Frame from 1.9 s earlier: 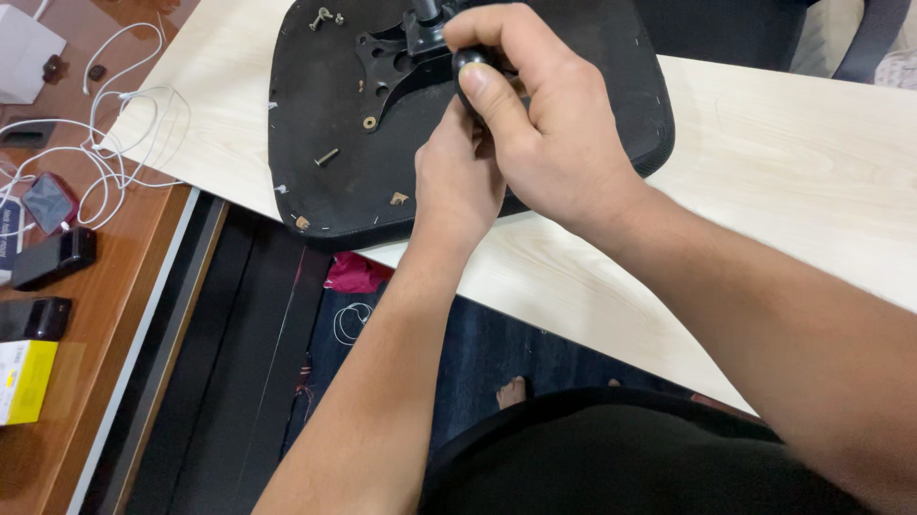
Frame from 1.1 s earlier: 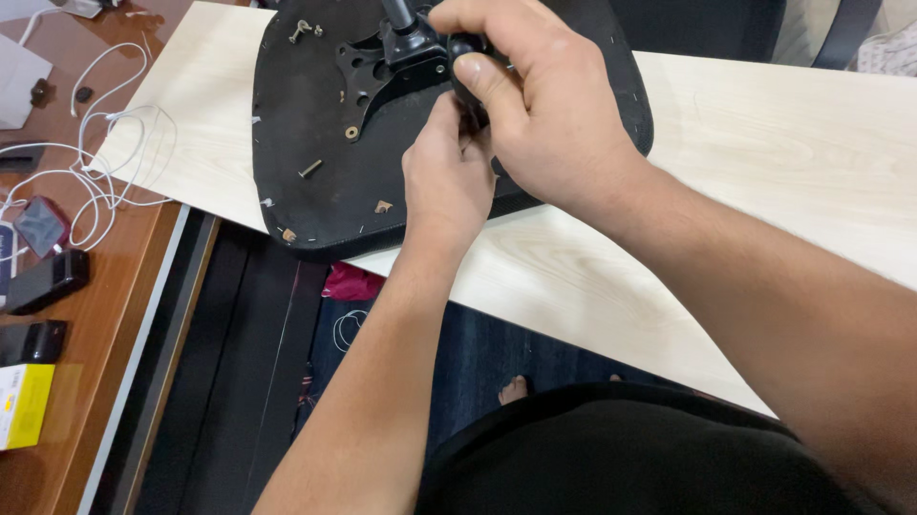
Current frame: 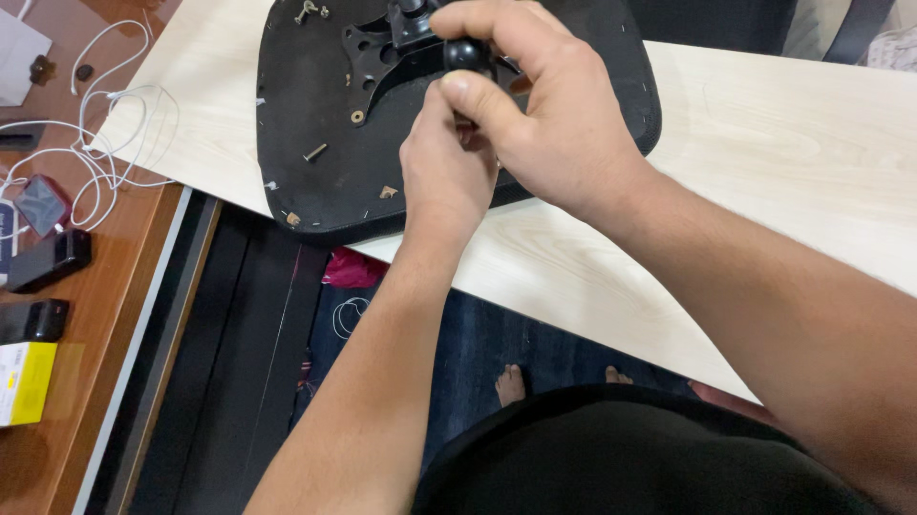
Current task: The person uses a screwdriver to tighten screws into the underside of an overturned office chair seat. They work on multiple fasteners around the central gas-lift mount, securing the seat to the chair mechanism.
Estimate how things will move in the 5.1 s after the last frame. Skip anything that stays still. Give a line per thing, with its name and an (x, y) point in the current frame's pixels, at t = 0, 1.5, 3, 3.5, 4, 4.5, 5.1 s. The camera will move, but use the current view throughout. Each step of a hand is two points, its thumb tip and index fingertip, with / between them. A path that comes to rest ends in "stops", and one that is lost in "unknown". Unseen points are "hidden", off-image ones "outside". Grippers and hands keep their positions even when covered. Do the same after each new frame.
black-handled screwdriver: (466, 80) (466, 79) (479, 105) (476, 92) (490, 92) (489, 94) (477, 80)
left hand: (486, 126)/(471, 106) (489, 118)/(466, 102) (497, 137)/(493, 109) (495, 126)/(486, 102) (494, 130)/(476, 115) (508, 122)/(470, 116) (497, 121)/(482, 106)
right hand: (454, 77)/(436, 32) (449, 83)/(441, 30) (475, 117)/(459, 73) (477, 92)/(458, 43) (477, 110)/(473, 58) (480, 91)/(460, 55) (490, 89)/(468, 36)

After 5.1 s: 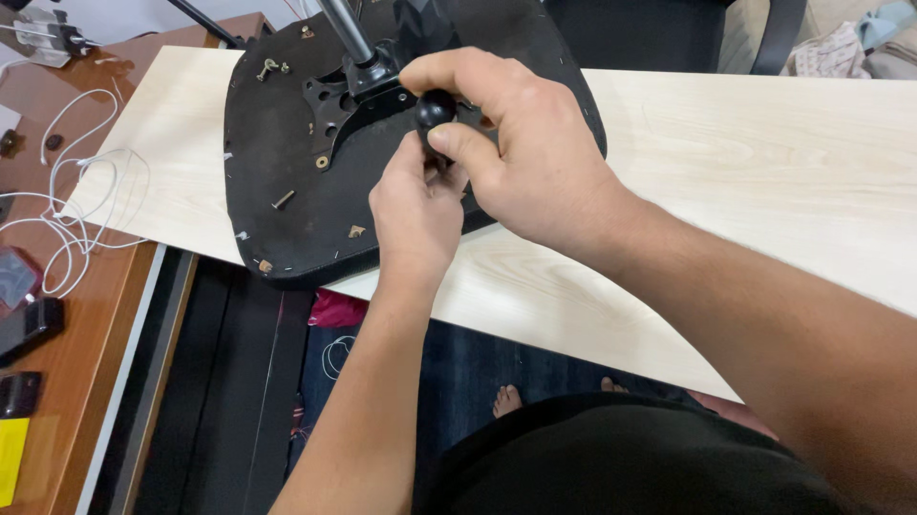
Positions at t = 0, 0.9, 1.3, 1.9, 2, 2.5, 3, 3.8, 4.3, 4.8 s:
black-handled screwdriver: (434, 126) (434, 137) (439, 139) (443, 145) (444, 148) (434, 158) (428, 151) (447, 150) (430, 153) (426, 157)
left hand: (458, 159)/(443, 146) (453, 165)/(442, 146) (459, 160)/(444, 137) (445, 168)/(436, 148) (444, 166)/(432, 132) (449, 169)/(432, 143) (459, 168)/(442, 135) (456, 165)/(436, 140) (460, 159)/(444, 140) (459, 150)/(432, 133)
right hand: (444, 136)/(419, 90) (446, 151)/(418, 110) (437, 147)/(410, 106) (429, 163)/(415, 131) (427, 164)/(413, 137) (416, 167)/(394, 146) (429, 158)/(401, 133) (432, 162)/(413, 138) (431, 173)/(406, 127) (427, 175)/(404, 142)

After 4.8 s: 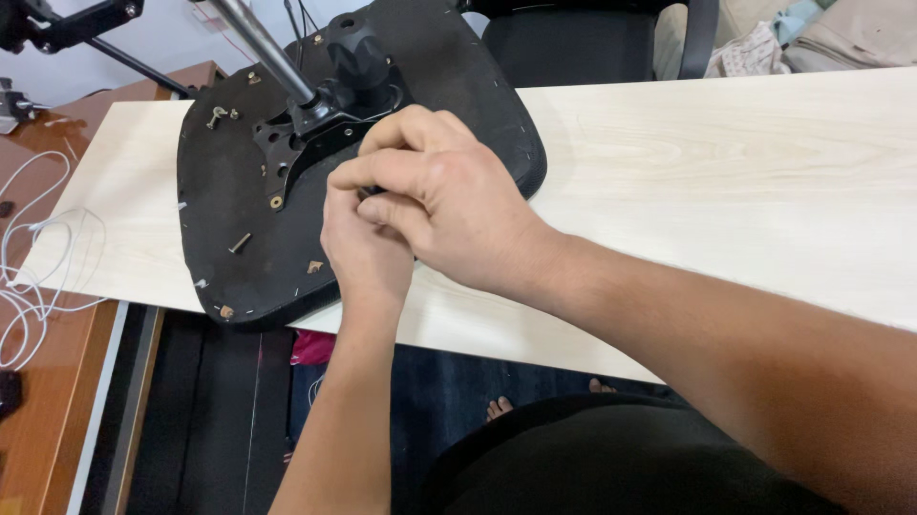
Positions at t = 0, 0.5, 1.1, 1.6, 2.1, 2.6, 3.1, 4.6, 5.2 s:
black-handled screwdriver: (372, 195) (376, 191) (375, 175) (377, 172) (382, 177) (387, 183) (387, 181) (382, 190) (386, 171)
left hand: (407, 183)/(379, 169) (409, 194)/(393, 190) (404, 193)/(394, 183) (404, 197)/(390, 193) (403, 196)/(383, 190) (432, 191)/(389, 163) (414, 194)/(391, 193) (417, 194)/(395, 169) (413, 195)/(393, 180)
right hand: (372, 213)/(345, 184) (360, 186)/(337, 173) (384, 182)/(349, 144) (387, 174)/(355, 138) (372, 188)/(352, 147) (382, 200)/(359, 172) (385, 200)/(358, 165) (382, 186)/(341, 168) (404, 174)/(369, 138)

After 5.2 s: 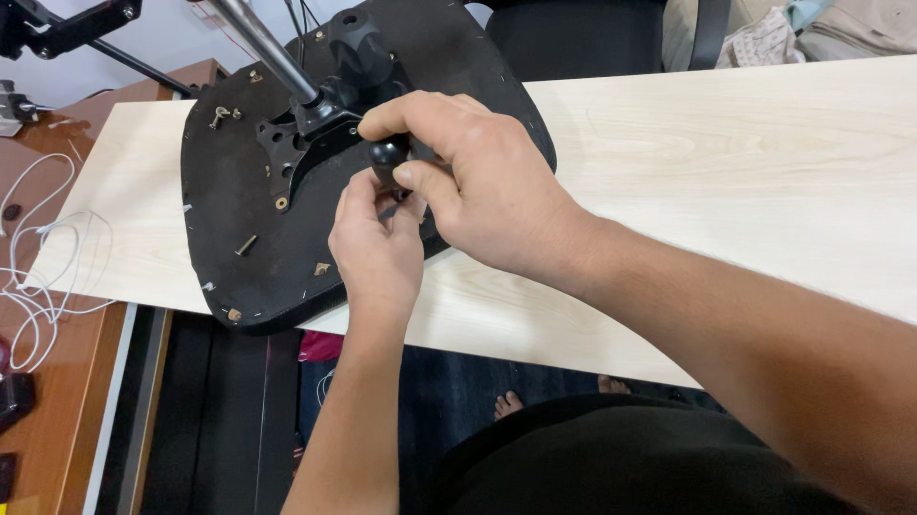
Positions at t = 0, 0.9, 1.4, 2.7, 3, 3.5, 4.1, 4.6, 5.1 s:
left hand: (417, 190)/(397, 175) (420, 191)/(406, 180) (418, 191)/(402, 177) (416, 247)/(387, 208) (415, 191)/(401, 169) (426, 191)/(405, 171) (414, 176)/(404, 168) stops
right hand: (408, 169)/(373, 133) (413, 174)/(385, 142) (413, 175)/(383, 139) (413, 137)/(388, 108) (376, 167)/(357, 132) (372, 178)/(334, 148) (403, 160)/(370, 125) (387, 157)/(363, 119) (385, 160)/(354, 121)

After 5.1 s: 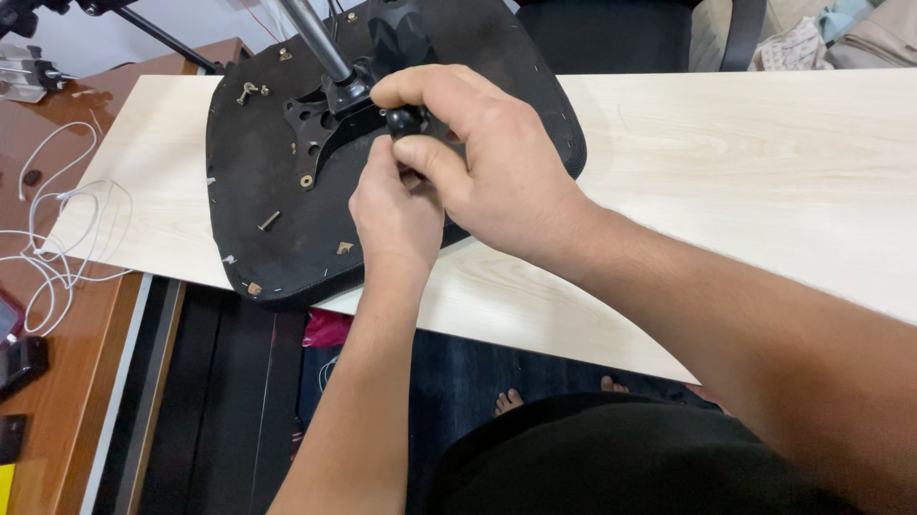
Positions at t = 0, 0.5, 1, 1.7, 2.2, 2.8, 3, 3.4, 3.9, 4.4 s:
left hand: (435, 160)/(420, 152) (438, 176)/(428, 160) (438, 170)/(422, 162) (442, 168)/(433, 153) (437, 166)/(427, 151) (436, 173)/(417, 167) (444, 157)/(425, 144) (441, 169)/(418, 177) (445, 160)/(425, 148) (444, 163)/(429, 141)
right hand: (408, 137)/(380, 96) (407, 146)/(384, 93) (409, 155)/(389, 118) (430, 147)/(400, 101) (430, 144)/(400, 103) (413, 146)/(391, 112) (416, 139)/(388, 103) (403, 146)/(379, 118) (414, 138)/(384, 118) (432, 146)/(404, 102)

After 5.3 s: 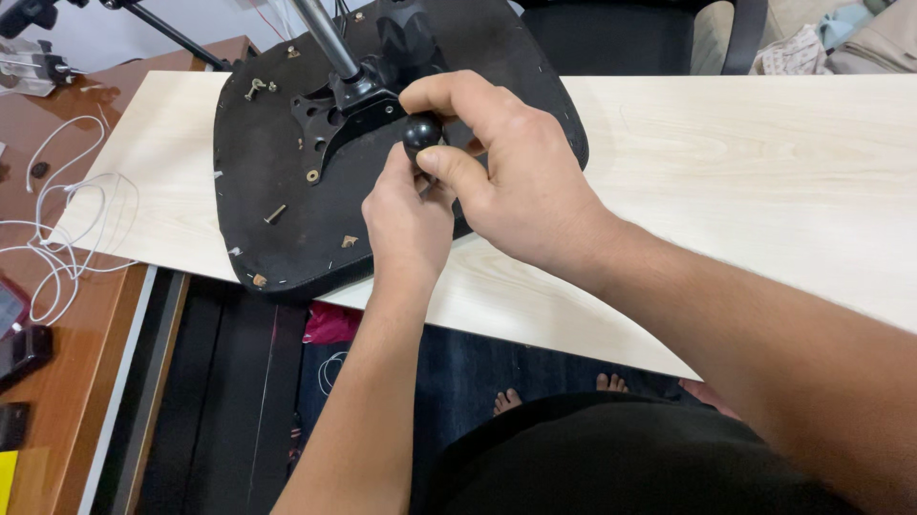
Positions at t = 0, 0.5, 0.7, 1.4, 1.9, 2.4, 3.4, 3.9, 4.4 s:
black-handled screwdriver: (421, 146) (431, 146) (435, 151) (433, 139) (425, 138) (422, 143) (426, 149) (442, 142) (514, 131)
left hand: (446, 176)/(434, 154) (445, 174)/(430, 166) (453, 165)/(425, 156) (443, 236)/(406, 197) (446, 245)/(418, 197) (436, 218)/(411, 176) (441, 215)/(440, 188) (435, 206)/(434, 200) (437, 213)/(437, 208)
right hand: (435, 161)/(419, 118) (428, 155)/(412, 112) (428, 160)/(407, 135) (422, 123)/(411, 81) (423, 101)/(410, 99) (425, 118)/(397, 77) (409, 142)/(392, 79) (454, 117)/(435, 87) (562, 82)/(565, 55)

